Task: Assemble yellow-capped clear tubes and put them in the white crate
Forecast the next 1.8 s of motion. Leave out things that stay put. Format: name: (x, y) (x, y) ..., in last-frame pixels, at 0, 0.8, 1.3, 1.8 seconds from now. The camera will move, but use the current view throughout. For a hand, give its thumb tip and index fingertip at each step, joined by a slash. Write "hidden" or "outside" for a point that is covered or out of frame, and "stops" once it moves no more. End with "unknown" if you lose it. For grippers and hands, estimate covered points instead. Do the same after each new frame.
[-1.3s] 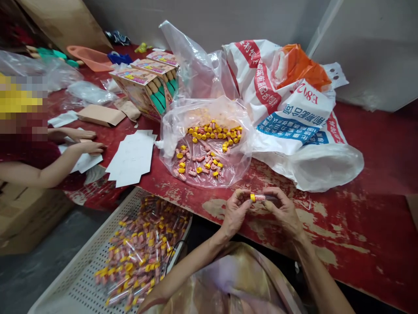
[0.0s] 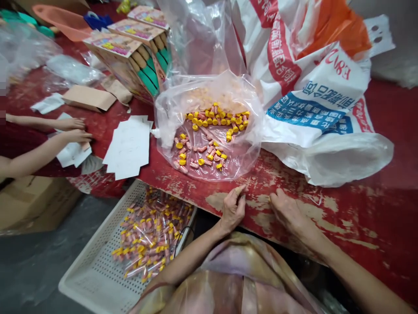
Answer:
left hand: (242, 197)/(246, 186) (242, 206)/(247, 198) (249, 208)/(252, 196) (250, 211)/(251, 200)

